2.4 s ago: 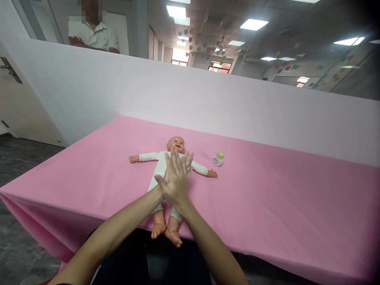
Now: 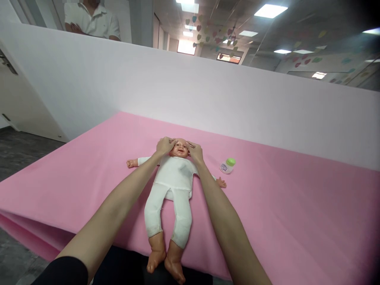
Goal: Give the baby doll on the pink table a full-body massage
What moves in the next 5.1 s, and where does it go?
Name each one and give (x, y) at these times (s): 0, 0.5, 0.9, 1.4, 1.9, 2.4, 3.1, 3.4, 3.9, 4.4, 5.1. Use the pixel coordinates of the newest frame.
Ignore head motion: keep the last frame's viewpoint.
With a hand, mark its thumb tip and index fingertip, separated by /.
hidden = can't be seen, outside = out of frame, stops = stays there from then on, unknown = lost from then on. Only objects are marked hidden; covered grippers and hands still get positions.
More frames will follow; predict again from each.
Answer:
left hand: (177, 140)/(175, 144) (180, 142)/(177, 144) (177, 141)/(176, 144) (180, 149)/(177, 148) (177, 155)/(176, 148) (179, 156)/(174, 149) (178, 155)/(176, 147) (180, 156)/(174, 147) (175, 153)/(175, 148) (165, 156)/(163, 156) (137, 167)/(135, 165)

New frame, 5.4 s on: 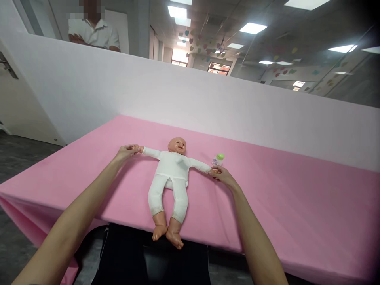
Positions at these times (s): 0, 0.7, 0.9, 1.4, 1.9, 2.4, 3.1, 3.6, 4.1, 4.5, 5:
left hand: (141, 150)/(138, 148) (166, 154)/(167, 152) (173, 164)/(174, 165) (146, 144)/(144, 145) (141, 146)/(139, 146) (172, 165)/(172, 167) (137, 154)/(133, 152) (170, 159)/(171, 159) (163, 153)/(162, 152) (136, 154)/(134, 152) (161, 151)/(161, 149)
right hand: (207, 173)/(210, 170) (194, 164)/(193, 160) (182, 174)/(177, 170) (212, 158)/(213, 158) (214, 158)/(213, 162) (179, 173)/(174, 170) (214, 164)/(216, 169) (183, 170)/(181, 167) (197, 162)/(199, 159) (214, 164)/(216, 169) (195, 165)/(197, 162)

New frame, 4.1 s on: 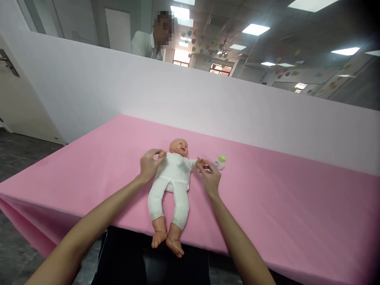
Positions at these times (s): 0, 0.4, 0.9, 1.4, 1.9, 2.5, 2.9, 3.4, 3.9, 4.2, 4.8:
left hand: (164, 155)/(163, 153) (137, 154)/(134, 153) (162, 152)/(162, 150) (168, 159)/(167, 159) (137, 155)/(135, 154) (173, 165)/(174, 165) (161, 154)/(159, 152) (137, 153)/(135, 153) (171, 165)/(171, 166) (166, 159)/(165, 159) (137, 153)/(134, 153)
right hand: (199, 164)/(200, 161) (216, 166)/(218, 172) (196, 167)/(198, 164) (191, 171)/(190, 167) (217, 168)/(218, 172) (183, 174)/(180, 170) (198, 165)/(201, 163) (217, 167)/(218, 171) (183, 175)/(179, 173) (192, 169)/(193, 166) (217, 167)/(217, 171)

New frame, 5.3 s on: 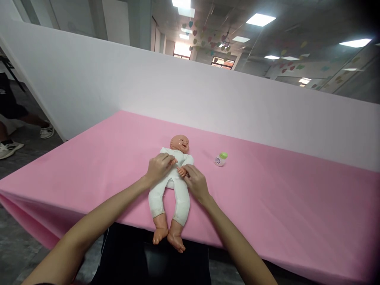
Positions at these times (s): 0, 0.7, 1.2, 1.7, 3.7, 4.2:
left hand: (173, 160)/(173, 160) (139, 147)/(137, 147) (135, 152)/(132, 151) (174, 157)/(170, 151) unknown
right hand: (184, 172)/(182, 169) (217, 163)/(218, 167) (214, 169)/(216, 173) (183, 161)/(183, 155) (202, 169)/(204, 164) (210, 175)/(208, 172)

